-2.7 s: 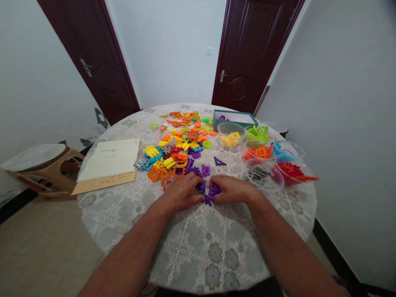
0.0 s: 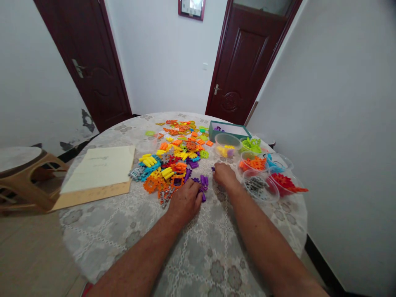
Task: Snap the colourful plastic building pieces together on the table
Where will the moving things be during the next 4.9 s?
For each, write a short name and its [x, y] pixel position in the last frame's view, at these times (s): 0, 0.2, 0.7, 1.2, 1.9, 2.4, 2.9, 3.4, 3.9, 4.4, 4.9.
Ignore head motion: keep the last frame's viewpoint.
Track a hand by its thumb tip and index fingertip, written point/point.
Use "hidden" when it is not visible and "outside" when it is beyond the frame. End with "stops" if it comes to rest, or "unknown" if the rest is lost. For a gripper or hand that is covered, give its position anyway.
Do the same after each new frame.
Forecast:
purple triangular building piece: [213, 169] [215, 170] [219, 171] [208, 177] [204, 175] [202, 172] [201, 177] [210, 181] [232, 125] hidden hidden
left hand: [201, 193]/[201, 192] [197, 190]/[197, 185] [198, 192]/[198, 189] [194, 190]/[198, 184] [191, 187]/[194, 183] [200, 186]/[199, 186] [193, 181]/[191, 169] [196, 184]/[197, 181] [196, 188]/[200, 188] [195, 188]/[199, 187] [203, 205]/[201, 197]
right hand: [216, 173]/[215, 169] [218, 175]/[216, 172] [217, 176]/[219, 172] [204, 182]/[206, 184] [202, 180]/[201, 181] [202, 175]/[202, 177] [203, 173]/[202, 172] [209, 179]/[207, 176] [228, 125]/[232, 121] [214, 160]/[211, 156] [210, 183]/[202, 177]

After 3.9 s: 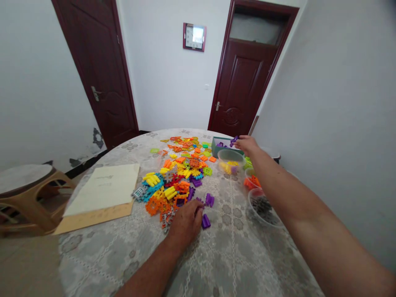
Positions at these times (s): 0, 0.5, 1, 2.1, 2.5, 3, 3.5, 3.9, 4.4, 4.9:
purple ridged square piece: [210, 200] [210, 200] [213, 198] [209, 204] [208, 209] [215, 198] [207, 199] [219, 193] [210, 204] [209, 205]
purple toothed building piece: [205, 221] [205, 221] [206, 223] [197, 207] [197, 204] [197, 200] [197, 201] [216, 198] [207, 205] [207, 206]
left hand: [200, 209]/[204, 209] [199, 209]/[203, 207] [207, 229]/[205, 220] [197, 214]/[197, 201] [201, 216]/[200, 197] [203, 206]/[197, 192] [208, 205]/[202, 196] [211, 208]/[208, 203] [207, 204]/[209, 206] [207, 203]/[204, 207]
right hand: [231, 142]/[235, 137] [218, 178]/[215, 174] [215, 203]/[206, 197] [207, 208]/[207, 201] [204, 206]/[203, 201] [212, 189]/[209, 190] [199, 205]/[197, 200] [214, 199]/[216, 200] [208, 210]/[208, 205] [206, 211]/[205, 206]

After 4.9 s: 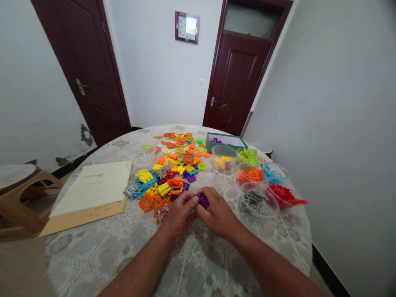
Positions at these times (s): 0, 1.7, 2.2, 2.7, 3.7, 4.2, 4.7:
bunch of orange and yellow pieces: [158, 196] [158, 196] [158, 196] [158, 196] [158, 196] [170, 190] [164, 190]
left hand: [200, 197]/[197, 202] [204, 212]/[203, 218] [204, 213]/[203, 218] [204, 213]/[203, 218] [205, 212]/[204, 216] [176, 190]/[176, 186] [171, 193]/[164, 183]

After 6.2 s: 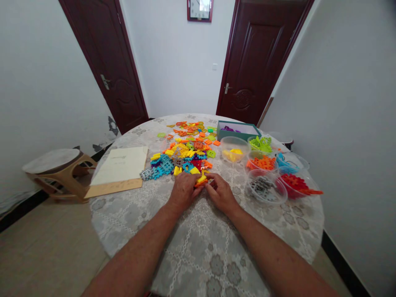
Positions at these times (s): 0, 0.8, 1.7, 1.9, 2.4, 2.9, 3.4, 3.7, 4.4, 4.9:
bunch of orange and yellow pieces: [200, 181] [201, 182] [199, 176] [201, 176] [201, 176] [195, 172] [191, 173] [198, 180] [198, 175] [198, 175]
orange flat building piece: hidden hidden [212, 175] [209, 177] [209, 178] [224, 166] hidden hidden hidden hidden
left hand: [202, 186]/[202, 177] [207, 193]/[205, 180] [198, 180]/[200, 174] [198, 180]/[200, 175] [200, 180]/[200, 178] [193, 177]/[195, 169] [189, 174]/[186, 168] [197, 182]/[197, 173] [189, 179]/[193, 171] [192, 179]/[196, 174]
right hand: [207, 185]/[204, 176] [210, 182]/[206, 180] [214, 180]/[213, 182] [212, 183]/[212, 184] [211, 184]/[211, 184] [231, 172]/[228, 170] [271, 159]/[267, 153] [207, 188]/[203, 174] [217, 174]/[215, 170] [210, 179]/[206, 170]

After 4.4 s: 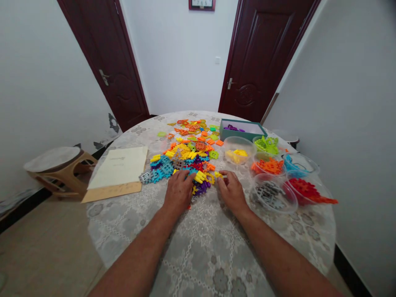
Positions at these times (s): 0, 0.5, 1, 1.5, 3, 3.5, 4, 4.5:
bunch of orange and yellow pieces: [200, 177] [200, 178] [201, 176] [199, 172] [189, 193] stops
yellow square building piece: [216, 175] [211, 175] [217, 171] [217, 173] [241, 145] [243, 151] stops
left hand: [191, 183]/[195, 174] [194, 182]/[198, 177] [200, 184]/[198, 179] [199, 176]/[196, 177] [179, 175]/[177, 172] [179, 178]/[180, 172] [183, 175]/[183, 173] [185, 174]/[185, 174]
right hand: [221, 178]/[218, 173] [213, 182]/[209, 172] [221, 175]/[218, 167] [221, 176]/[215, 170] [246, 149]/[244, 142] [224, 160]/[220, 155] [203, 177]/[204, 168] [208, 175]/[206, 171]

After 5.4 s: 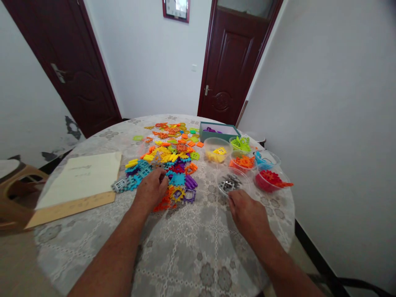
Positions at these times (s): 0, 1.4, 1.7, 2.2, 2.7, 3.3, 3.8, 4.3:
clear bowl of grey pieces: [230, 186] [219, 165] stops
purple ridged building piece: [191, 182] [191, 181] [192, 183] [195, 181] [188, 185] [195, 186] [190, 188] [202, 181]
left hand: [167, 178]/[167, 177] [166, 175]/[167, 174] [171, 178]/[171, 173] [171, 178]/[175, 167] [188, 185]/[190, 174] [184, 177]/[180, 171] [187, 180]/[185, 180] [184, 179]/[182, 181]
right hand: [231, 198]/[231, 200] [190, 186]/[189, 177] [195, 186]/[191, 178] [194, 189]/[191, 182] [189, 192]/[188, 193] [195, 187]/[191, 185] [190, 190]/[188, 188] [201, 180]/[196, 175]

